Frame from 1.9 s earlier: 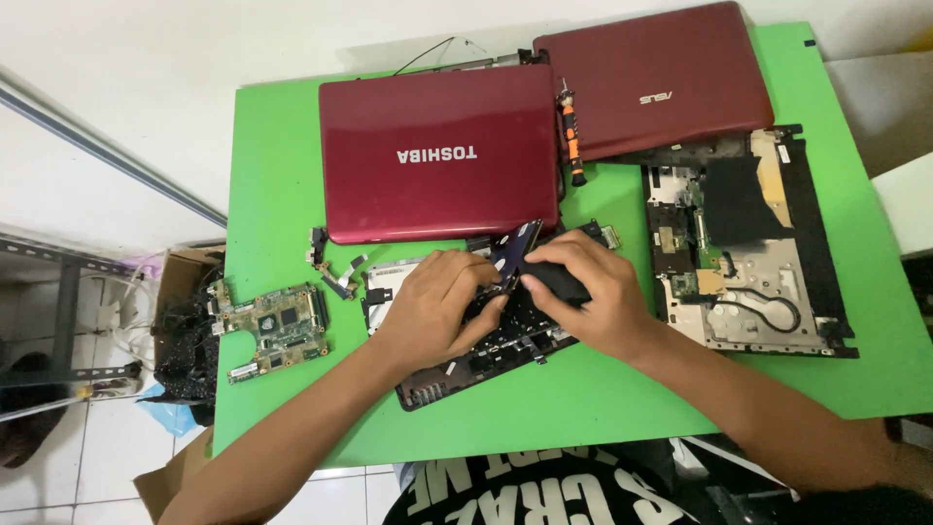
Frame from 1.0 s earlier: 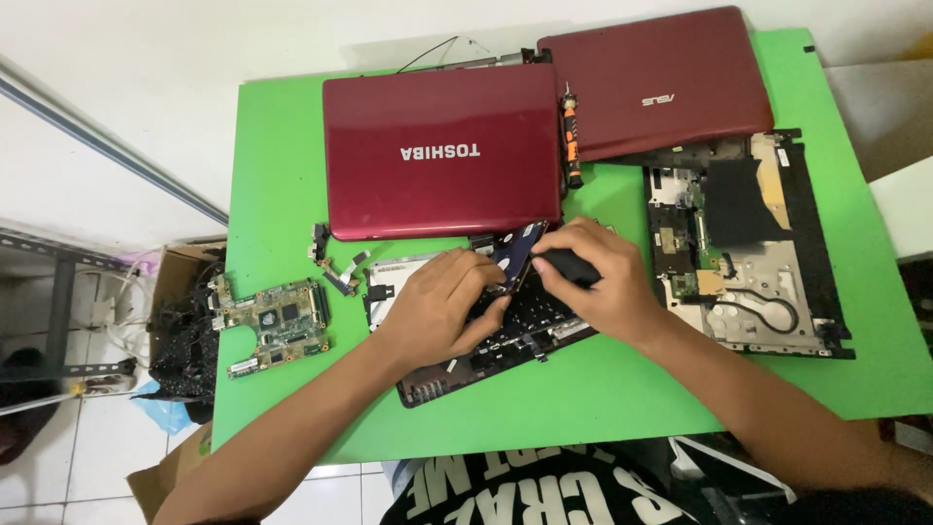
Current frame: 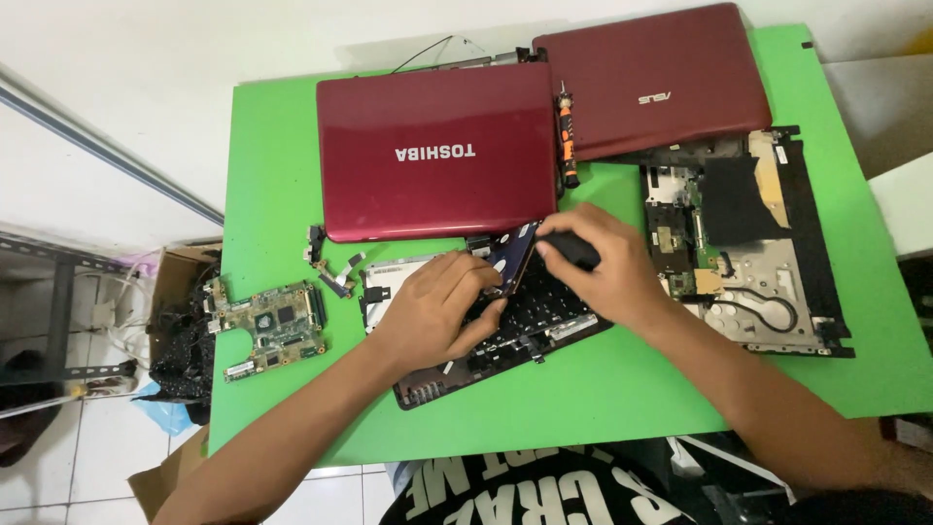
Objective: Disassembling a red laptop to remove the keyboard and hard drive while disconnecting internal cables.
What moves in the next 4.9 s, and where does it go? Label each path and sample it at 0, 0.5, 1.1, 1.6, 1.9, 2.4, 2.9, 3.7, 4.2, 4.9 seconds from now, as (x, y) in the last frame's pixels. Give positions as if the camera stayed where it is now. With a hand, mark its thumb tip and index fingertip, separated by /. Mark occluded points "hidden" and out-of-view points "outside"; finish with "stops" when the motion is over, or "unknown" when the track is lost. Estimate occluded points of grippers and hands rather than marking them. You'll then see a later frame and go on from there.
black cloth: (571, 249) (572, 250) (563, 274) (552, 292) (562, 268) (578, 253) (583, 247) (543, 312) (543, 302) (562, 268)
right hand: (541, 246)/(539, 231) (540, 248)/(538, 231) (530, 273)/(523, 262) (522, 291)/(511, 274) (530, 268)/(529, 248) (550, 240)/(545, 228) (551, 236)/(550, 224) (513, 304)/(509, 299) (516, 290)/(508, 282) (532, 260)/(532, 245)

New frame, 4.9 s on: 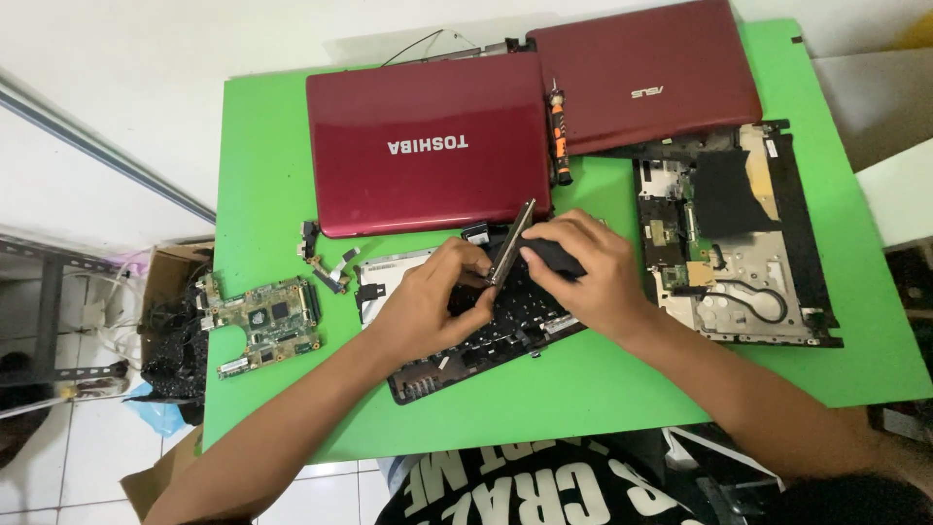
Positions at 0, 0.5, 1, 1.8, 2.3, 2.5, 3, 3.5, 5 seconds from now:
2.5-inch laptop hard drive: (510, 244) (512, 246) (510, 247) (514, 249) (516, 251) (514, 256) (500, 266) stops
black cloth: (555, 258) (565, 240) (557, 254) (578, 223) (593, 264) (582, 283) (571, 282) (553, 303) (536, 303)
left hand: (491, 289)/(488, 267) (493, 292)/(489, 268) (488, 287)/(487, 264) (487, 289)/(487, 264) (478, 274)/(487, 255) (483, 281)/(503, 255) (490, 281)/(496, 270) (486, 279)/(490, 276) (481, 278)/(486, 275)
right hand: (526, 251)/(525, 236) (539, 228)/(537, 217) (528, 246)/(527, 233) (553, 214)/(558, 174) (556, 251)/(556, 231) (545, 269)/(543, 252) (536, 277)/(542, 250) (525, 299)/(524, 280) (509, 292)/(504, 283)

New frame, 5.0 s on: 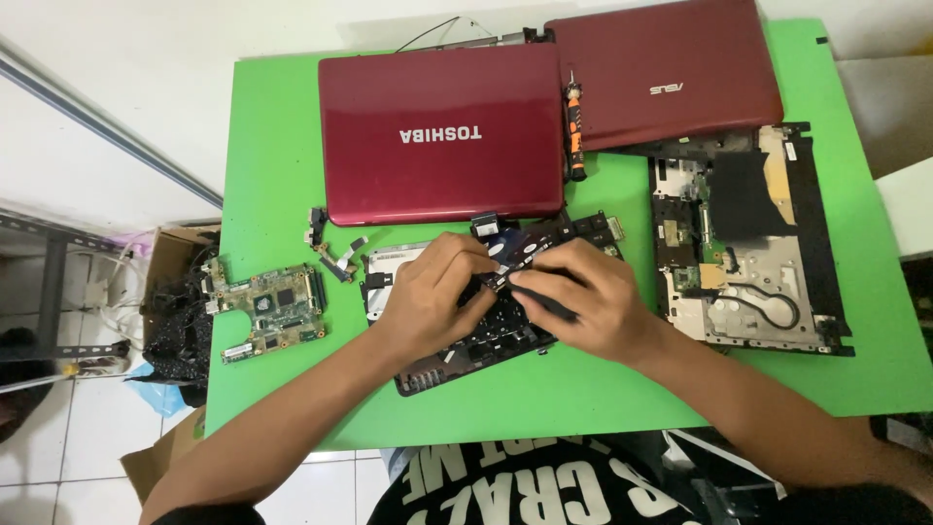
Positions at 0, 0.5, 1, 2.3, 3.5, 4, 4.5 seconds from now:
2.5-inch laptop hard drive: (509, 258) (509, 246) (503, 248) (505, 248) (514, 249) (497, 229) (499, 231)
black cloth: (545, 302) (576, 260) (565, 270) (572, 262) (537, 284) (523, 262) (524, 264)
left hand: (489, 274)/(494, 270) (475, 258)/(484, 253) (474, 265)/(488, 247) (476, 267)/(488, 248) (506, 283)/(498, 256) (491, 265)/(477, 242) (498, 273)/(476, 224)
right hand: (518, 289)/(513, 280) (546, 244)/(546, 230) (534, 254)/(533, 240) (541, 250)/(541, 238) (509, 268)/(514, 256) (492, 244)/(492, 233) (493, 251)/(490, 239)

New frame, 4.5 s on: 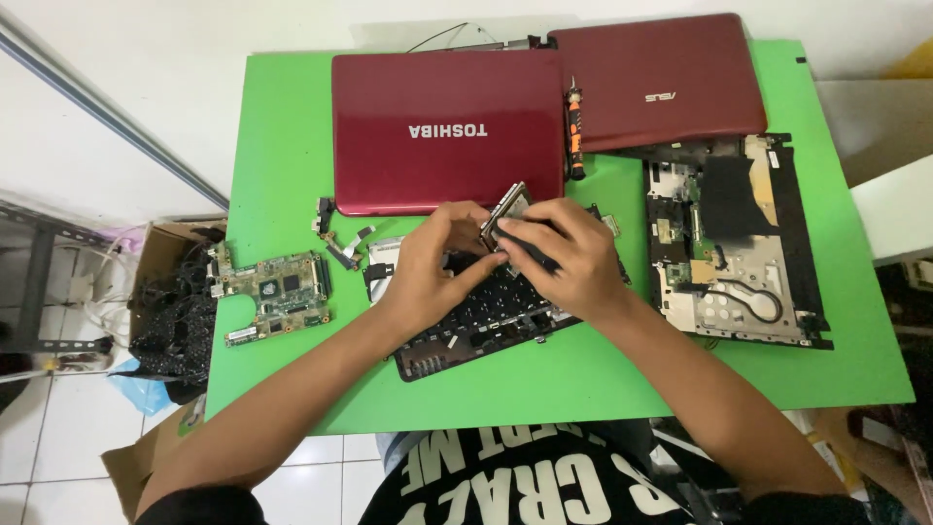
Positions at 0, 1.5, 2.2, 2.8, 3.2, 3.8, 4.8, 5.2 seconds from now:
2.5-inch laptop hard drive: (507, 219) (515, 243) (509, 233) (508, 230) (516, 243) (512, 238) (509, 234) (508, 219)
black cloth: (531, 249) (536, 228) (532, 260) (533, 249) (549, 222) (547, 228) (530, 245) (529, 226)
left hand: (505, 259)/(486, 211) (508, 272)/(483, 239) (501, 275)/(483, 239) (504, 272)/(482, 238) (505, 272)/(478, 245) (504, 271)/(475, 243) (501, 271)/(475, 245) (501, 252)/(476, 231)
right hand: (501, 237)/(499, 224) (514, 223)/(506, 211) (499, 256)/(495, 247) (500, 242)/(496, 234) (527, 211)/(518, 205) (523, 217)/(518, 210) (514, 237)/(506, 223) (510, 219)/(506, 206)

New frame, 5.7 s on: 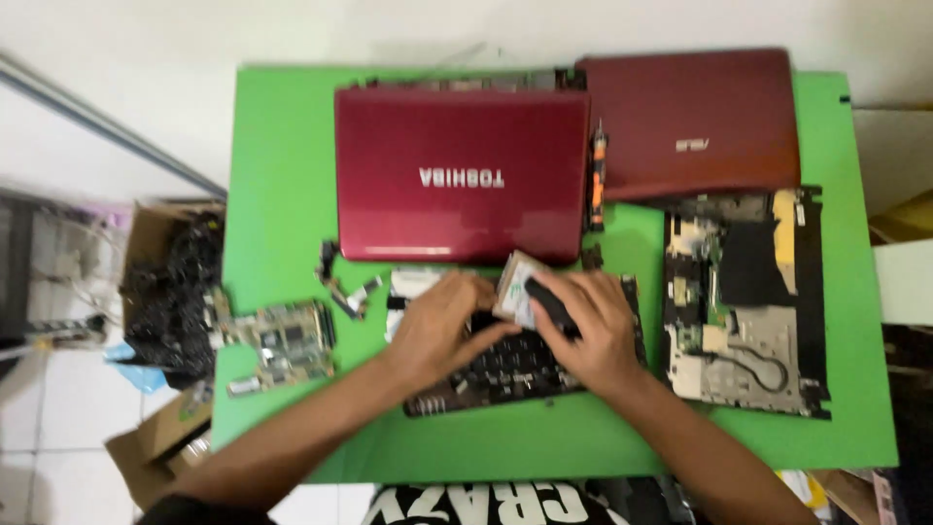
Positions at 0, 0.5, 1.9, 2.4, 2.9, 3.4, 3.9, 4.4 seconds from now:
2.5-inch laptop hard drive: (522, 292) (527, 303) (531, 316) (527, 318) (528, 329) stops
black cloth: (553, 308) (546, 336) (566, 303) (560, 321) (564, 305) (564, 310) (565, 326) (567, 324)
left hand: (511, 329)/(489, 308) (510, 335)/(511, 286) (510, 337)/(504, 295) (510, 339)/(505, 296) (508, 354)/(514, 286) (511, 363)/(515, 300) stops
right hand: (538, 299)/(533, 277) (524, 325)/(518, 316) (545, 294)/(546, 286) (541, 319)/(535, 311) (544, 301)/(543, 292) (543, 308)/(541, 300) (542, 331)/(540, 320) (545, 329)/(541, 318)

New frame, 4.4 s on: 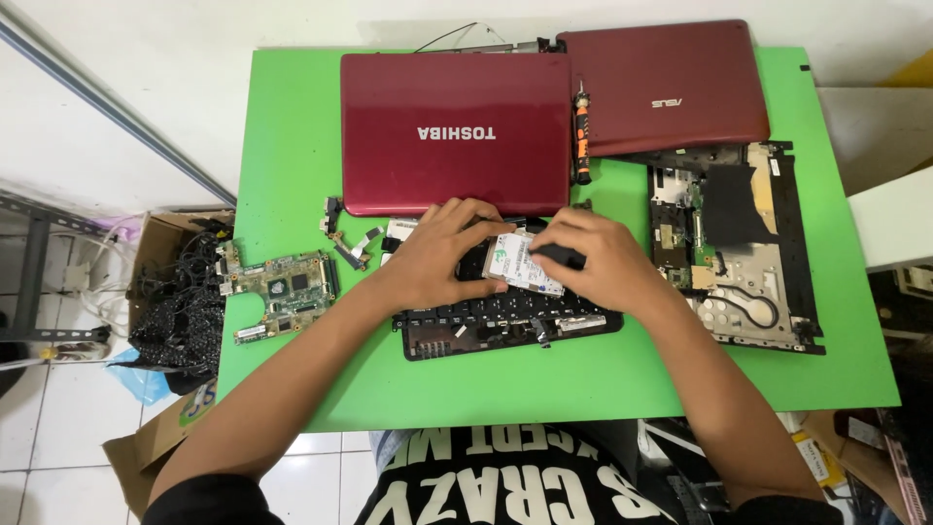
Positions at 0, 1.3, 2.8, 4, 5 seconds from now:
black cloth: (560, 257) (573, 272) (579, 258) (563, 260) (561, 275)
right hand: (539, 262)/(535, 253) (550, 288)/(546, 277) (562, 271)/(562, 266) (544, 274)/(547, 260) (541, 292)/(541, 276)

